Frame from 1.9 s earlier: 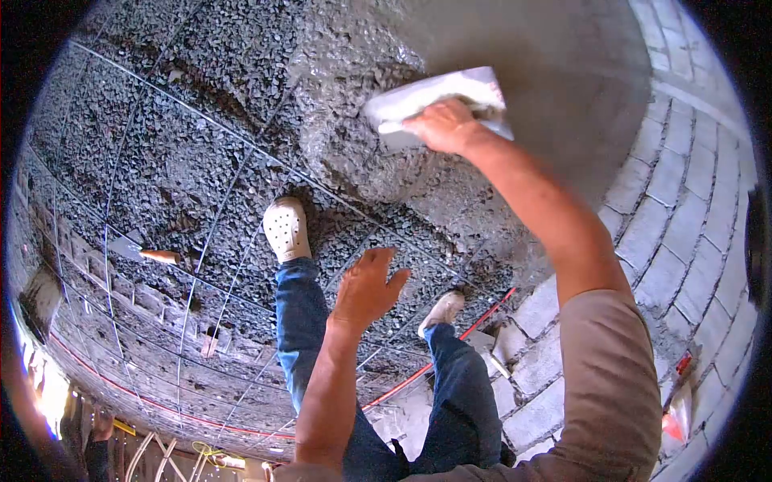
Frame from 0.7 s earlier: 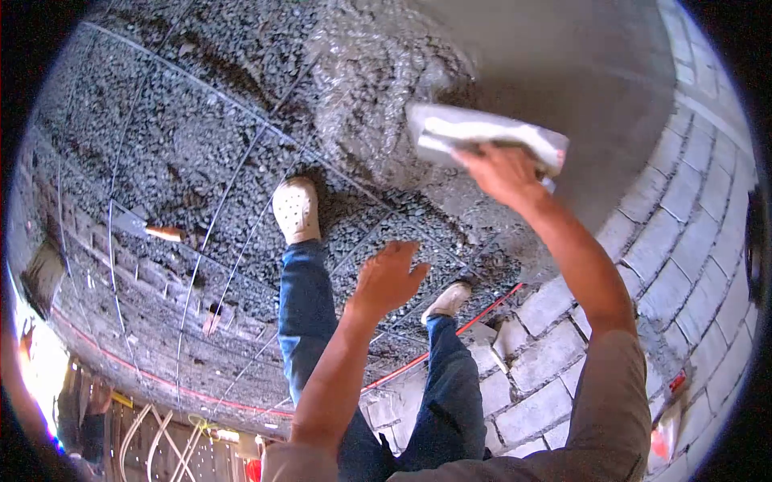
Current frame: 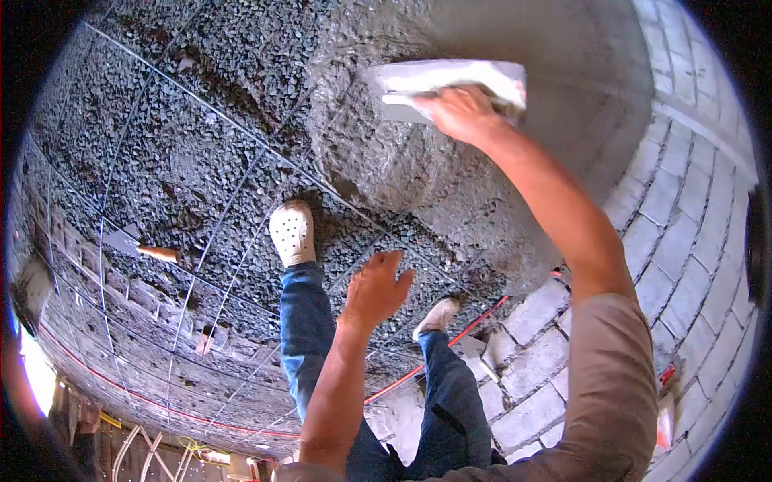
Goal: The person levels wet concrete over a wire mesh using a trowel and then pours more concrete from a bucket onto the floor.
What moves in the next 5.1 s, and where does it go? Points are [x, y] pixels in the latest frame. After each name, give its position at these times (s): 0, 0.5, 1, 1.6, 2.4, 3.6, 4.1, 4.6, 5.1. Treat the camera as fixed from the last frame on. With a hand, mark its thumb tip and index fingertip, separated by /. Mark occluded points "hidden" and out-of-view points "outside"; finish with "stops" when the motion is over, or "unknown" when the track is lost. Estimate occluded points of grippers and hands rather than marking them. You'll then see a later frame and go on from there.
rectangular finishing trowel: [449, 89] [478, 118] [509, 190] [453, 95] [531, 195] [389, 236] [384, 208] [406, 174] [412, 115]
left hand: [408, 272]/[397, 254] [427, 278]/[415, 260] [459, 314]/[445, 296] [464, 287]/[453, 272] [415, 269]/[402, 245] [385, 185]/[368, 171] [328, 86]/[320, 85] [445, 157]/[424, 127] outside
right hand: [439, 112]/[422, 107] [468, 143]/[449, 138] [502, 191]/[509, 180] [449, 107]/[454, 92] [548, 199]/[538, 203] [413, 235]/[404, 222] [409, 199]/[399, 190] [425, 173]/[410, 160] [434, 124]/[415, 112]

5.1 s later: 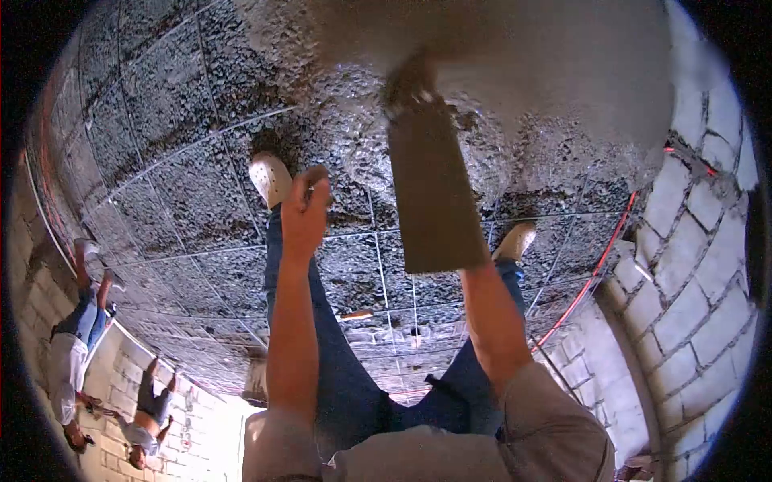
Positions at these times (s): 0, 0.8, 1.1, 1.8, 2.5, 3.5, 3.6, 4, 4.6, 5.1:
rectangular finishing trowel: [434, 187] [402, 247] [399, 231] [394, 204] [383, 224] [350, 75] [398, 82] [503, 227] [478, 214] [444, 188]
left hand: [329, 184]/[329, 175] [284, 176]/[286, 170] [294, 175]/[294, 166] [280, 176]/[280, 168] [263, 175]/[265, 168] [258, 173]/[264, 169] [272, 173]/[277, 169] [318, 170]/[317, 166] [330, 172]/[329, 169] [312, 168]/[313, 163]
right hand: [453, 180]/[435, 180] [411, 218]/[396, 218] [411, 204]/[396, 205] [400, 183]/[384, 185] [393, 223]/[395, 213] [339, 120]/[333, 109] [379, 115]/[381, 98] [521, 212]/[512, 212] [497, 189]/[484, 186] [448, 176]/[435, 174]

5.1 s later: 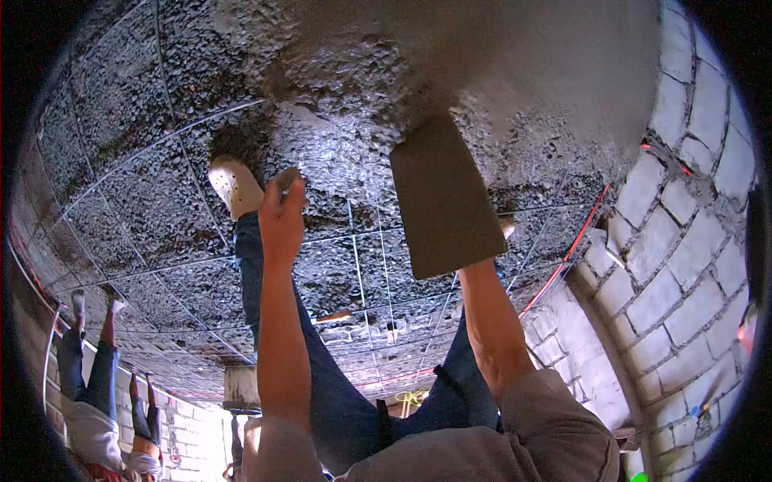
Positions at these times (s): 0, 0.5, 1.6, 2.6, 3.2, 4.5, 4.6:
rectangular finishing trowel: [445, 199] [459, 230] [414, 190] [324, 36] [432, 94] outside outside
left hand: [298, 181]/[295, 173] [292, 180]/[292, 175] [288, 183]/[284, 172] [275, 182]/[276, 175] [279, 176]/[279, 171] [281, 160]/[278, 155] [279, 155]/[278, 152]
right hand: [451, 186]/[434, 181] [468, 208]/[453, 204] [420, 176]/[411, 169] [311, 6]/outside [431, 92]/[446, 79] outside outside

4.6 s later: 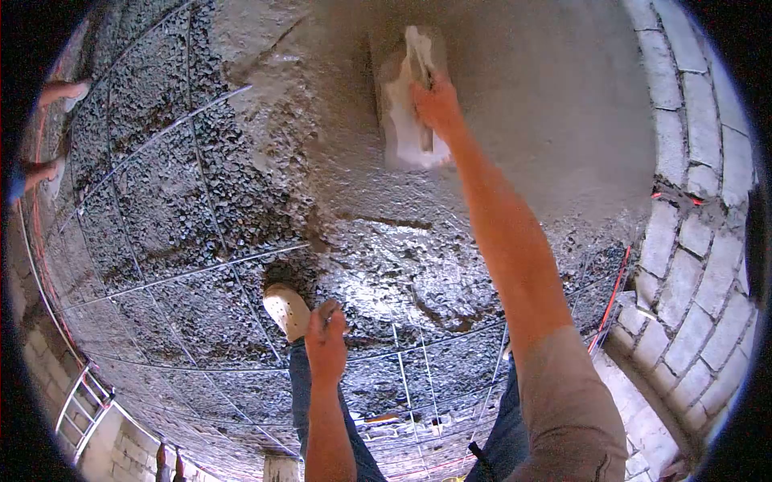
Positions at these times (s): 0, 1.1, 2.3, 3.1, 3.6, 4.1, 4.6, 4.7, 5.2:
rectangular finishing trowel: [416, 99] [368, 30] [373, 37] [421, 176] [451, 275] [537, 273] [483, 278] [469, 270] [500, 262]
left hand: [338, 312]/[335, 305] [340, 289]/[336, 281] [332, 290]/[331, 282] [366, 314]/[358, 308] [418, 337]/[401, 331] [430, 331]/[419, 326] [437, 333]/[436, 334] [438, 337]/[437, 338] [449, 342]/[441, 336]
right hand: [410, 84]/[418, 66] [362, 14]/[381, 10] [357, 20]/[370, 8] [423, 173]/[409, 150] [464, 288]/[444, 275] [546, 289]/[545, 272] [478, 296]/[474, 272] [460, 289]/[455, 266] [492, 275]/[492, 251]

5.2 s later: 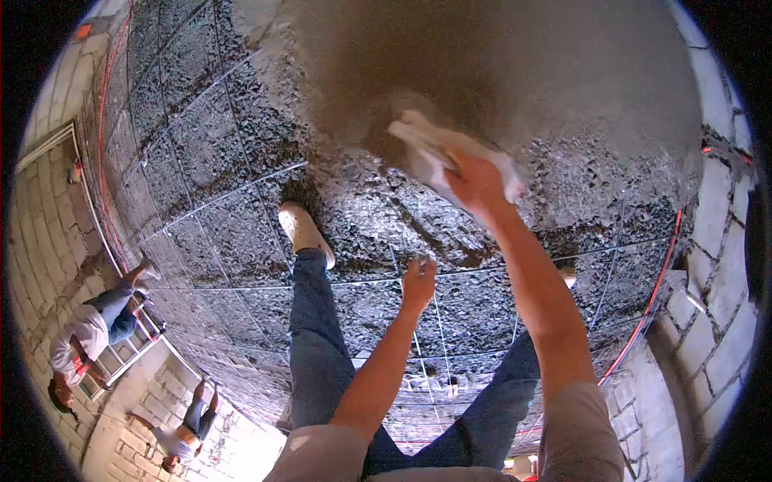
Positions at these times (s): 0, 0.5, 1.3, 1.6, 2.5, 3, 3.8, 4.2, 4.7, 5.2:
rectangular finishing trowel: [456, 159] [532, 195] [528, 160] [494, 131] [392, 136] [446, 87] [352, 91] [424, 23] [389, 99] [407, 213]
left hand: [432, 263]/[428, 259] [428, 244]/[405, 236] [453, 273]/[434, 255] [393, 256]/[382, 243] [355, 227]/[352, 221] [340, 221]/[338, 213] [320, 203]/[318, 198] [314, 201]/[314, 195] [334, 209]/[329, 202] [325, 214]/[327, 209]
right hand: [447, 171]/[446, 147] [530, 193]/[540, 180] [527, 163]/[540, 149] [492, 122]/[502, 105] [390, 153]/[384, 130] [446, 81]/[457, 68] [351, 101]/[348, 82] [413, 8]/outside [382, 100]/[374, 80] [416, 229]/[402, 217]

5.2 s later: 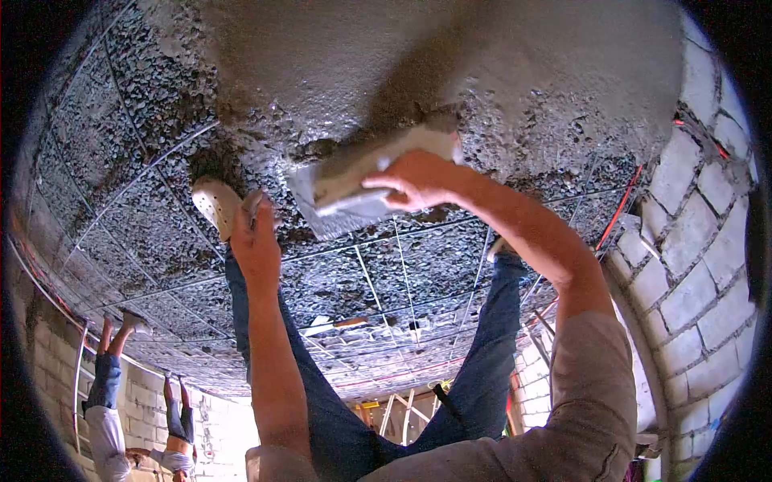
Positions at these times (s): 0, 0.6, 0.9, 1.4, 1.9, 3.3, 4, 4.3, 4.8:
rectangular finishing trowel: [374, 178] [529, 170] [535, 158] [410, 70] [355, 43] [373, 26] [321, 40] outside outside
left hand: [263, 204]/[261, 192] [434, 215]/[397, 206] [488, 244]/[452, 221] [320, 240]/[305, 224] [315, 224]/[305, 213] [312, 221]/[300, 207] [315, 215]/[304, 200] [306, 203]/[296, 189] [298, 193]/[288, 177]
right hand: [390, 200]/[367, 184] [538, 187]/[544, 164] [541, 168]/[550, 147] [411, 62]/[432, 35] [340, 25]/outside outside [313, 62]/[303, 28] outside outside

